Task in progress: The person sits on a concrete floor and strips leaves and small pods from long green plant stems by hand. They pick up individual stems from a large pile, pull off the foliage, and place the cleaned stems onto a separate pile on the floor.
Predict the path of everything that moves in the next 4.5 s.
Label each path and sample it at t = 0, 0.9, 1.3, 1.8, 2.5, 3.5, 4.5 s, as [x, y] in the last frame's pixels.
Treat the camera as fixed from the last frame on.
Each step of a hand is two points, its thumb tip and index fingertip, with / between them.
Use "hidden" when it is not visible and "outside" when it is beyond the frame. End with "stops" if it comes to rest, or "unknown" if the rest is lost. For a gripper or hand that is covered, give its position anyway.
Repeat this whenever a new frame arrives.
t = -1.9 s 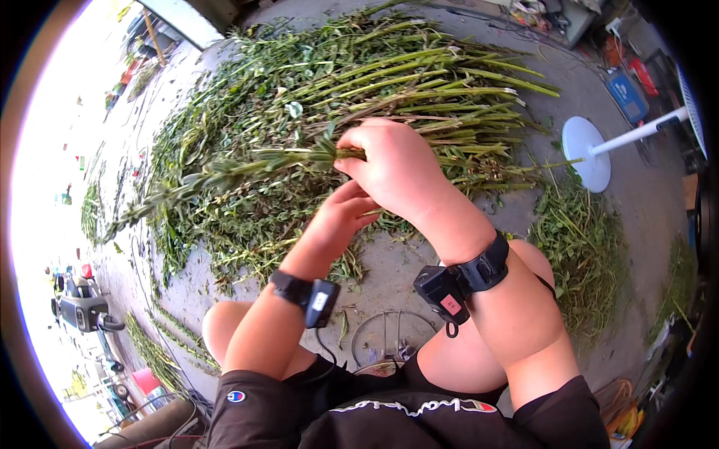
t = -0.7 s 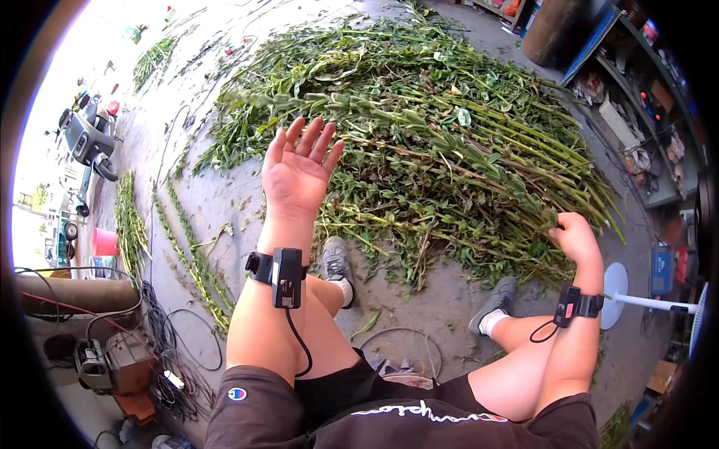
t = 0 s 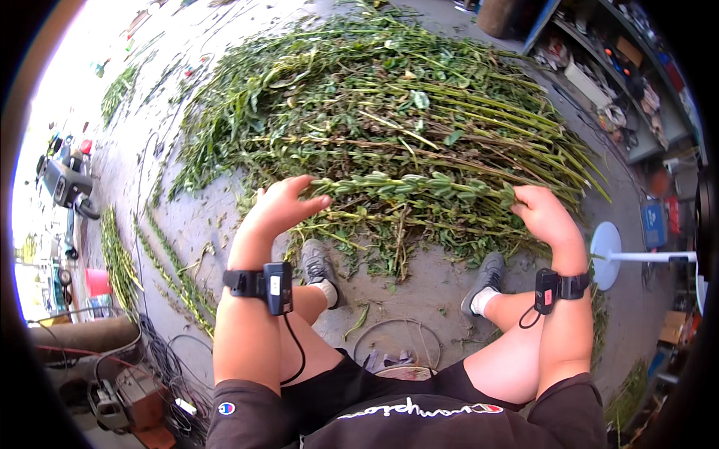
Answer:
green stem with dense pods: [413, 186] [492, 167] [487, 200] [492, 195] [469, 220] [456, 165] [529, 169]
left hand: [320, 197]/[309, 183] [396, 233]/[392, 238] [448, 236]/[452, 225] [445, 244]/[463, 208] [435, 255]/[448, 221] [432, 189]/[434, 189] [472, 223]/[470, 220]
right hand: [514, 210]/[515, 203] [541, 113]/[549, 101] [499, 195]/[496, 186] [459, 288]/[449, 276] [475, 217]/[482, 211] [475, 255]/[479, 243] [497, 199]/[490, 196]

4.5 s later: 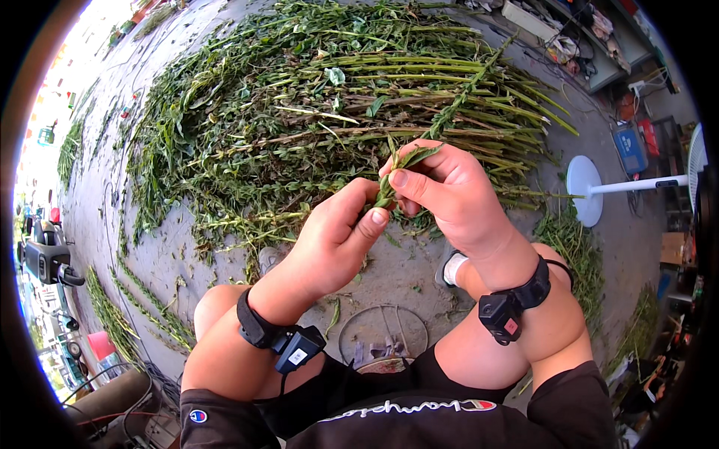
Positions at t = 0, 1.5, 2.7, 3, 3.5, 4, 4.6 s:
green stem with dense pods: [440, 123] [416, 149] [431, 119] [431, 122] [388, 173] [345, 165] [299, 168]
left hand: [381, 210]/[383, 204] [324, 167]/[354, 175] [349, 201]/[364, 200] [344, 193]/[355, 191] [302, 191]/[322, 184] [177, 190]/[191, 184] [109, 230]/[110, 241]
right hand: [394, 177]/[387, 175] [408, 232]/[401, 211] [380, 192]/[375, 181] [377, 190]/[375, 179] [409, 173]/[407, 165] [428, 124]/[417, 130] [431, 88]/[417, 97]

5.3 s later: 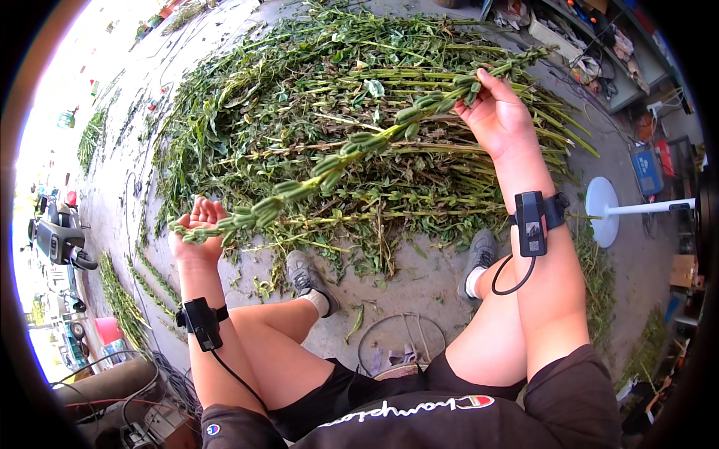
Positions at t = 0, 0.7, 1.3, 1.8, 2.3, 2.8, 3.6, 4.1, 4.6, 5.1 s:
green stem with dense pods: [376, 140] [549, 38] [395, 124] [361, 131] [171, 311] [187, 347] [226, 397] [227, 402] [218, 393] [192, 389]
bunch of stripped pod stems: [157, 286] [157, 286] [157, 286] [157, 286] [157, 286] [157, 286] [232, 405] [238, 406] [236, 395] [212, 381]
left hand: [187, 214]/[197, 196] [99, 221]/[64, 183] [233, 273]/[226, 256] [241, 264]/[236, 261] [245, 406]/[251, 409] [264, 379]/[269, 383] [363, 407]/[364, 409] [372, 413]/[374, 405] [365, 416]/[368, 407] [328, 402]/[316, 412]
right hand: [481, 71]/[483, 71] outside [477, 134]/[425, 120] [515, 19]/[452, 8] [88, 267]/[65, 267] [205, 363]/[193, 351] [209, 373]/[206, 357] [213, 369]/[209, 353] [211, 376]/[209, 360] [216, 376]/[212, 364]

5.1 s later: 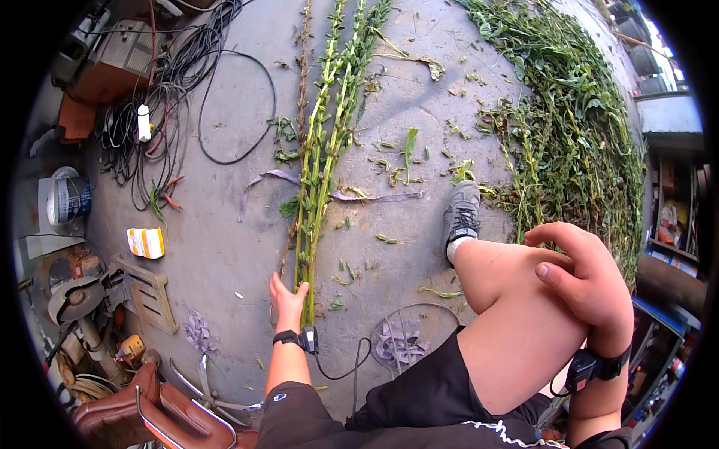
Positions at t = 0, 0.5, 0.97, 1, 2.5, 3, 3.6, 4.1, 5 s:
green stem with dense pods: [318, 107] [335, 100] [349, 104] [350, 105] [353, 106] [370, 105] [368, 80] hidden hidden
yellow-green stem with brown pods: [517, 275] [517, 275] [517, 275] [517, 275] [517, 275] [517, 275] [517, 275] [517, 275] [498, 289]
bunch of stripped pod stems: [322, 135] [330, 128] [331, 131] [330, 132] [329, 136] [329, 147] [333, 118] [459, 91] [459, 91]
left hand: [305, 285]/[274, 273] [313, 264]/[294, 253] [307, 271]/[298, 260] [306, 272]/[297, 261] [318, 289]/[309, 279] [319, 291]/[305, 281] [332, 212]/[307, 192] [407, 175]/[405, 164] [633, 309]/[631, 304]
right hand: [547, 273]/[538, 240] [547, 271]/[540, 238] [545, 274]/[538, 240] [545, 274]/[537, 240] [551, 265]/[542, 242] [557, 255]/[548, 234] [603, 244]/[586, 221] [540, 348]/[537, 347] [518, 306]/[520, 303]

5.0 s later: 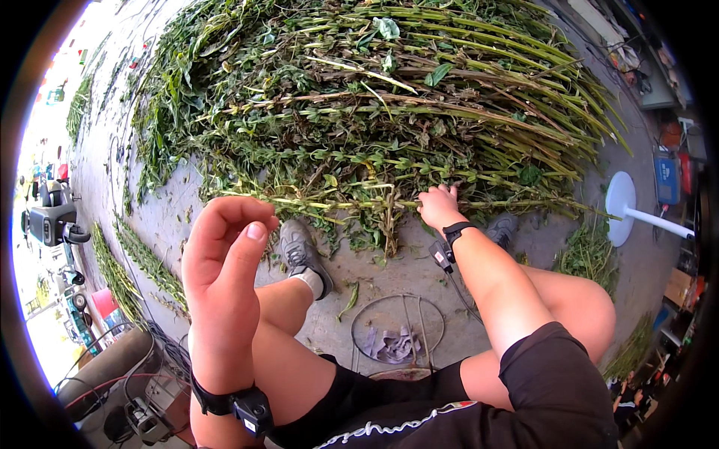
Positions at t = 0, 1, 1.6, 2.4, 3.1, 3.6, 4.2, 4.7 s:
yellow-green stem with brown pods: [410, 204] [236, 76] outside hidden [681, 147] [672, 135] [692, 168] [630, 96]
bent dried brown stalk piece: [390, 222] [326, 64] [239, 91] [318, 190] stops
left hand: [254, 226]/[264, 209] [319, 191]/[335, 178] [167, 292]/[213, 254] [428, 203]/[435, 162] [464, 167]/[467, 174] [405, 133]/[411, 138] [468, 206]/[473, 181] [488, 220]/[484, 212]
right hand: [420, 209]/[422, 200] [392, 160]/[405, 134] outside unknown

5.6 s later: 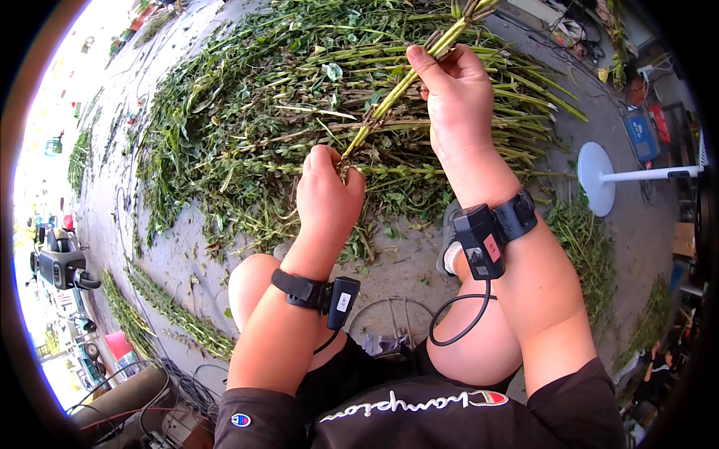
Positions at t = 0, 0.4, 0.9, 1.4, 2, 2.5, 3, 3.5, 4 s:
yellow-green stem with brown pods: [436, 51] [415, 53] [411, 52] [419, 55] [432, 63] [445, 69] [459, 67] [457, 63] [488, 92]
left hand: [348, 171]/[336, 162] [333, 165]/[327, 161] [328, 167]/[324, 160] [369, 197]/[368, 186] [348, 178]/[347, 172] [361, 183]/[363, 179] [325, 181]/[335, 178] [298, 187]/[300, 146] [338, 224]/[344, 220]
right hand: [413, 49]/[424, 57] [381, 65]/[400, 69] [377, 66]/[393, 73] [393, 53]/[405, 66] [432, 39]/[443, 51] [448, 39]/[457, 52] [465, 38]/[469, 45] [484, 30]/[481, 30] [512, 48]/[498, 47]

